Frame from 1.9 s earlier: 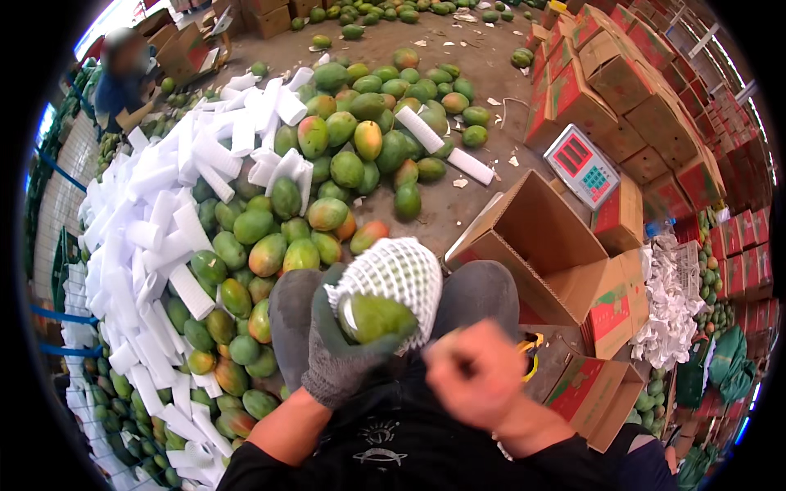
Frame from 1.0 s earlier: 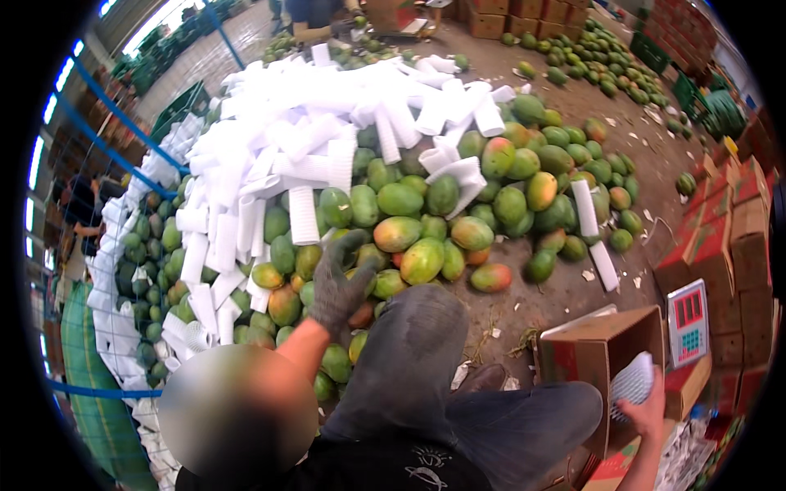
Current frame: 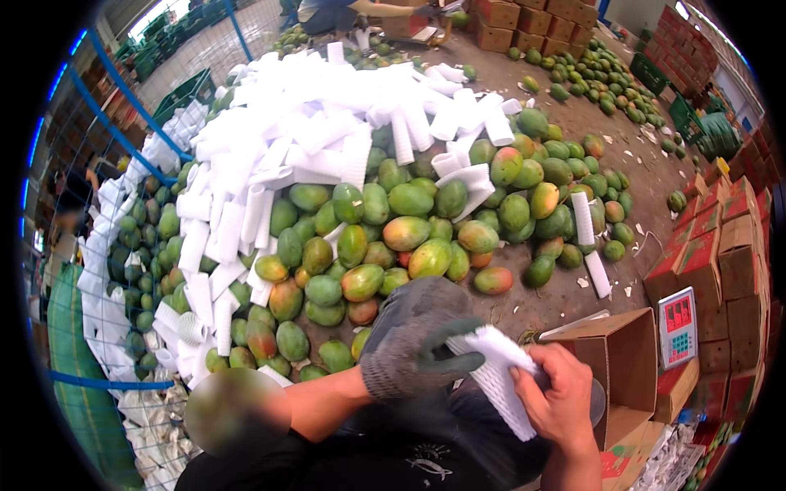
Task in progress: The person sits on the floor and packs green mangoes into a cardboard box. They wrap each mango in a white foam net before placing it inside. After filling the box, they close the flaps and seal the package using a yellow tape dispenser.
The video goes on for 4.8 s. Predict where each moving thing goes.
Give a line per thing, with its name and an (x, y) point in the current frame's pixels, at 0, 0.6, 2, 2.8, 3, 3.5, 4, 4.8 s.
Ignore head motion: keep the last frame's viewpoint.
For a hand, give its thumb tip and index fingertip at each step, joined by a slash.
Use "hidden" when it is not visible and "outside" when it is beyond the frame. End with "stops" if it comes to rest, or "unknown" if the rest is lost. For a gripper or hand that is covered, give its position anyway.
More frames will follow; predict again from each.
white foam net: (501, 374) (545, 421) (547, 318) (554, 392) (532, 448) (538, 416) (612, 362) (625, 357)
green mango: (554, 222) (554, 222) (530, 261) (512, 432) (497, 471) (491, 441) (621, 357) (624, 361)
left hand: (470, 361)/(472, 325) (510, 391)/(517, 368) (504, 356)/(511, 344) (465, 464)/(518, 383) (449, 489)/(508, 428) (459, 461)/(497, 396) (563, 422)/(596, 370) (325, 154)/(325, 153)
right hand: (510, 375)/(521, 359) (561, 384)/(565, 377) (516, 274)/(537, 242) (590, 354)/(563, 332) (532, 443)/(506, 427) (550, 416)/(554, 395) (604, 380)/(642, 326) (611, 372)/(639, 357)

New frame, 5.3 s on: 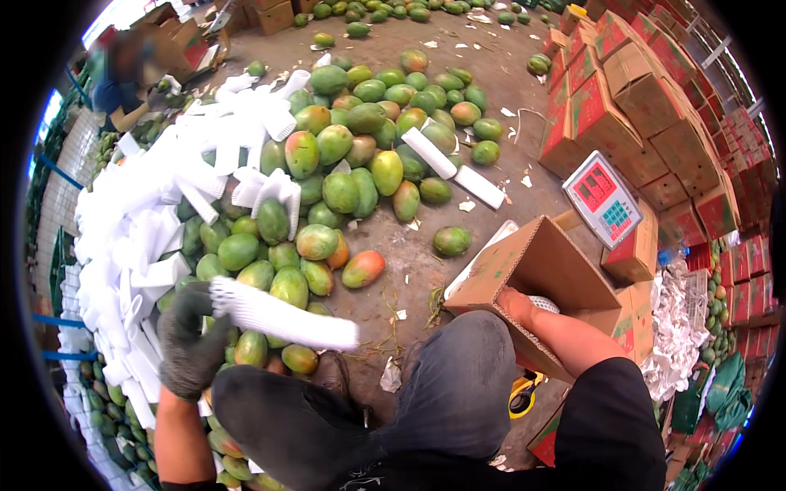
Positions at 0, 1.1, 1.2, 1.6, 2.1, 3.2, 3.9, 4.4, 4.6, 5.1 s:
white foam net: (542, 304) hidden hidden hidden hidden (540, 330) (540, 330) hidden hidden hidden
green mango: (542, 307) hidden hidden hidden hidden (544, 332) (544, 332) hidden hidden hidden
white foam net: (282, 315) (325, 343) (317, 338) (285, 318) (248, 291) (440, 432) (389, 399) (589, 363) (588, 293) (504, 286)
large green mango: (340, 193) (340, 193) (337, 195) (339, 194) (369, 230) (409, 486) (361, 426) (598, 377) (597, 301) (505, 288)
left hand: (226, 316)/(216, 311) (287, 381)/(302, 344) (287, 382)/(299, 347) (311, 374)/(315, 336) (238, 340)/(244, 306) outside/(400, 434) (371, 452)/(327, 390) (529, 448)/(569, 395) (515, 294)/(501, 242) (498, 303)/(492, 271)
right hand: (489, 309)/(492, 287) (382, 196)/(385, 205) (371, 186)/(372, 200) (369, 177)/(368, 190) (375, 212)/(390, 218) (400, 421)/(387, 417) (398, 467)/(406, 464) (624, 374)/(584, 327) (565, 320)/(612, 267) (514, 303)/(521, 264)

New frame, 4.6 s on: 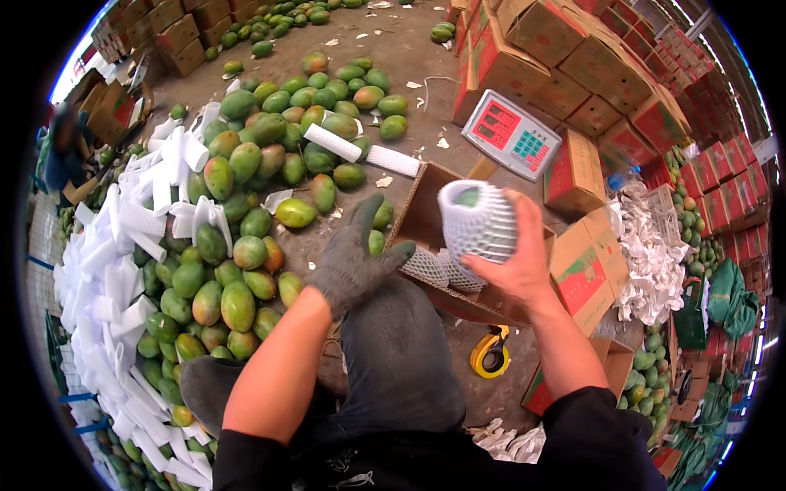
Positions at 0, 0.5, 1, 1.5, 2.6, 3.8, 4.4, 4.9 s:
white foam net: (476, 223) (428, 247) (394, 250) hidden hidden hidden hidden hidden
large green mango: (478, 227) (429, 250) (399, 250) hidden hidden hidden hidden hidden
round green mango: (267, 128) (267, 128) (267, 128) (267, 128) (217, 268) (193, 294) (193, 294) (222, 280)
white foam net: (333, 142) (333, 142) (333, 142) (333, 142) (333, 142) (396, 315) (393, 333) (330, 299)
left hand: (401, 245)/(378, 200) (405, 262)/(399, 234) (274, 333)/(266, 278) (220, 351)/(220, 304) (186, 342)/(196, 290) (240, 375)/(243, 344) (265, 429)/(271, 383) (212, 397)/(201, 365)
right hand: (469, 259)/(507, 192) (444, 262)/(442, 222) (380, 184)/(384, 191) (325, 172)/(318, 144) (234, 240)/(240, 238) (266, 330)/(257, 307) (236, 369)/(228, 362) (224, 293)/(222, 249)

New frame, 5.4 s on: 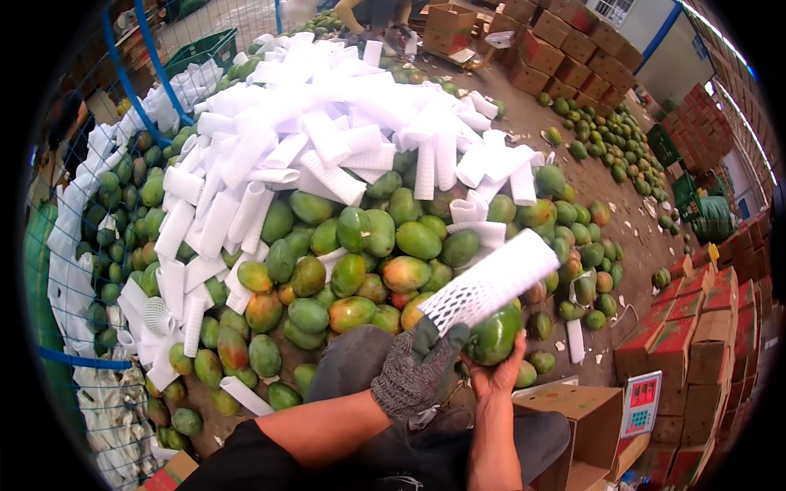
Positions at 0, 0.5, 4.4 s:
round green mango: (494, 334) (510, 462) (569, 464)
white foam net: (489, 282) (518, 408) (569, 460)
left hand: (466, 333)/(466, 321) outside/(521, 420) (478, 433)/(495, 422)
right hand: (525, 332)/(502, 318) (550, 477)/(541, 444) (501, 461)/(511, 432)

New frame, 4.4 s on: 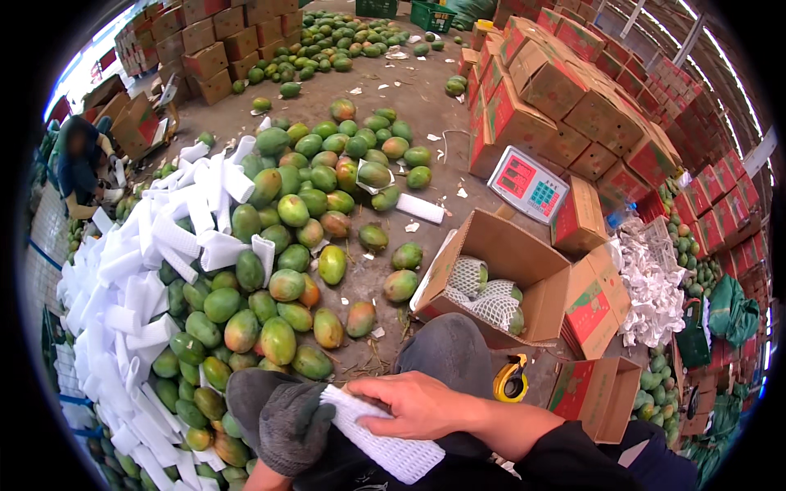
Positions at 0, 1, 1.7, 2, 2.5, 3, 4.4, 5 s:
white foam net: (383, 436) (430, 433) (437, 428) (432, 426) (269, 423) outside (366, 294) (400, 246)
red-green mango: hidden hidden outside outside outside (242, 490) (473, 290) (470, 287)
left hand: (326, 409)/(320, 391) (356, 409)/(369, 394) (440, 478)/(452, 441) (408, 482)/(430, 453) (294, 466)/(288, 446) (244, 476)/(252, 482) (351, 315)/(354, 301) (385, 278)/(383, 259)
right hand: (366, 413)/(352, 381) (424, 386)/(412, 378) (380, 397)/(375, 397) (378, 391)/(376, 389) (365, 381)/(359, 376) (380, 388)/(375, 375) (489, 317)/(489, 291) (480, 441)/(486, 419)

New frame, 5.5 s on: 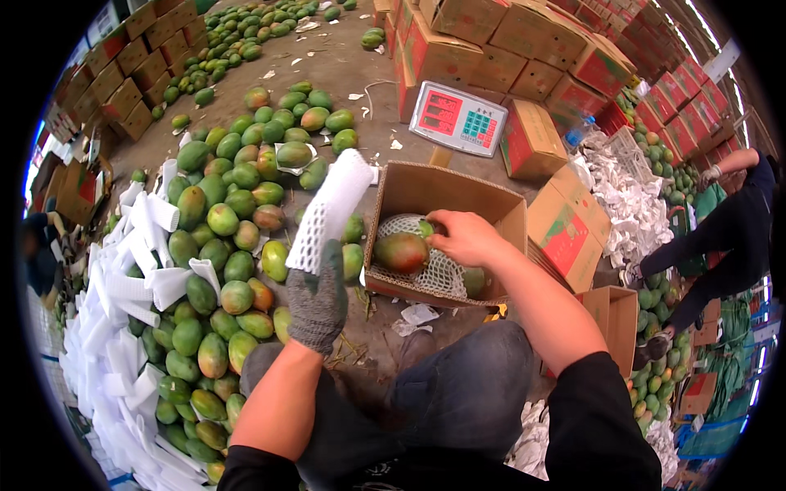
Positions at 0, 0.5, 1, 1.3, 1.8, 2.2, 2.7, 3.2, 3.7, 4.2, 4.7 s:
white foam net: (329, 209) (393, 208) (382, 261) (488, 414) (436, 294) (455, 185) (391, 242) (400, 244) (399, 248) (405, 258) (409, 262)
red-green mango: (402, 252) (403, 243) (423, 296) (452, 483) (412, 325) (449, 185) (391, 243) (398, 242) (395, 245) (401, 258) (406, 264)
left hand: (334, 247)/(334, 236) (419, 271)/(400, 251) (443, 339)/(410, 263) (429, 481)/(469, 400) (434, 351)/(398, 268) (374, 230)/(349, 183) (393, 227)/(369, 202) (395, 232)/(374, 203) (385, 237)/(374, 207) (386, 235)/(377, 209) (387, 243)/(378, 211)
right hand: (431, 242)/(432, 221) (385, 268)/(385, 236) (444, 271)/(449, 232) (495, 324)/(465, 325) (468, 346)/(490, 332) (482, 181)/(452, 168) (398, 265)/(403, 222) (441, 295)/(451, 250) (454, 307)/(452, 259) (460, 304)/(451, 258) (460, 312)/(453, 259)

